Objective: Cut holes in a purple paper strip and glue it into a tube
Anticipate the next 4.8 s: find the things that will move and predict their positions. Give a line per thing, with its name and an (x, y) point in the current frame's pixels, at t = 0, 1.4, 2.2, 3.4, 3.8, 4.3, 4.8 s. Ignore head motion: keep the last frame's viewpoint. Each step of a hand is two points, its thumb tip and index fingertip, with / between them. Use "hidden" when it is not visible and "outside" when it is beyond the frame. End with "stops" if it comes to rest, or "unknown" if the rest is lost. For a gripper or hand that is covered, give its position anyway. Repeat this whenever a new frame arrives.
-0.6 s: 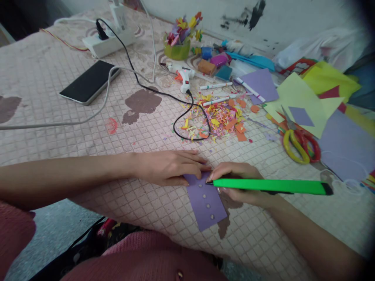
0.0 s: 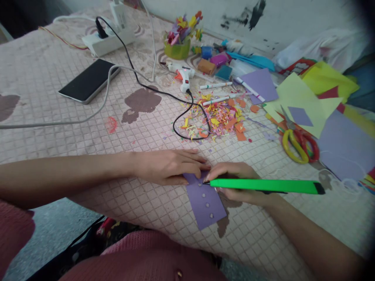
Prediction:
green and black utility knife: (264, 186) (266, 191) (268, 193) (269, 211) (270, 231) (272, 229) (272, 219)
left hand: (193, 185)/(202, 183) (192, 185)/(203, 184) (182, 216)/(204, 200) (183, 214)/(204, 199) (184, 215)/(207, 201) (185, 214)/(206, 200) (185, 213)/(203, 201)
right hand: (216, 188)/(208, 183) (218, 193)/(209, 185) (218, 188)/(210, 185) (220, 192)/(210, 189) (217, 202)/(208, 192) (219, 198)/(209, 191) (217, 191)/(211, 189)

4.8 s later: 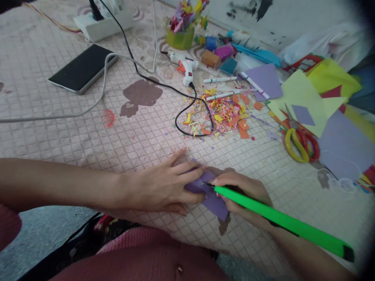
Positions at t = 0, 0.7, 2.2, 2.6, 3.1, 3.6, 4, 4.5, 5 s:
green and black utility knife: (278, 219) (275, 237) (280, 219) (280, 220) (279, 217) (281, 217) (283, 221) (281, 217) (281, 216)
right hand: (220, 190)/(214, 187) (221, 200)/(212, 191) (221, 188)/(214, 186) stops

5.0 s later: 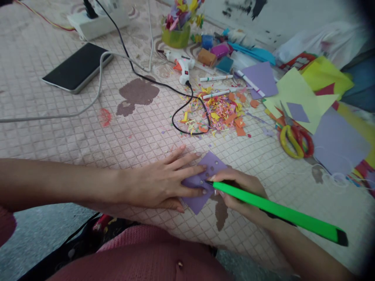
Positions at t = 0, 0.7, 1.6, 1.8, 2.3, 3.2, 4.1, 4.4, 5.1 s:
purple paper strip with holes: (203, 182) (203, 182) (207, 172) (208, 172) (207, 172) (209, 172) (213, 164) stops
green and black utility knife: (275, 209) (278, 200) (288, 173) (288, 173) (286, 178) (299, 180) (295, 182) (299, 168) (291, 201)
left hand: (181, 208)/(203, 194) (182, 209)/(205, 194) (193, 193)/(208, 169) (193, 194)/(203, 179) (193, 197)/(208, 180) (188, 212)/(186, 211) (193, 201)/(196, 197) (193, 202)/(196, 196) (193, 194)/(203, 180)
right hand: (219, 185)/(213, 184) (220, 182)/(216, 178) (240, 160)/(242, 154) (239, 160)/(240, 155) (235, 163)/(233, 158) (248, 166)/(247, 159) (251, 183)/(244, 174) (243, 153)/(248, 146) (227, 177)/(223, 169)

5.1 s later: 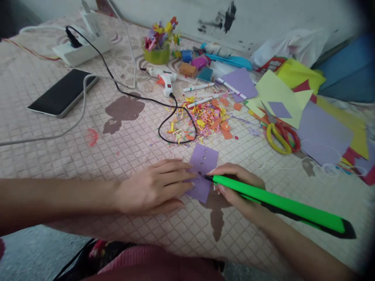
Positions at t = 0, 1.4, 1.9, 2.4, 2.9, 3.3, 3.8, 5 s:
green and black utility knife: (278, 202) (258, 179) (256, 179) (255, 178) stops
left hand: (184, 206)/(194, 189) (178, 223)/(197, 198) (178, 223)/(196, 198) (178, 222)/(197, 198) (177, 220)/(198, 198) stops
right hand: (217, 183)/(211, 176) (212, 183)/(204, 181) (211, 183)/(203, 181) (214, 190)/(202, 183) (220, 192)/(203, 183) stops

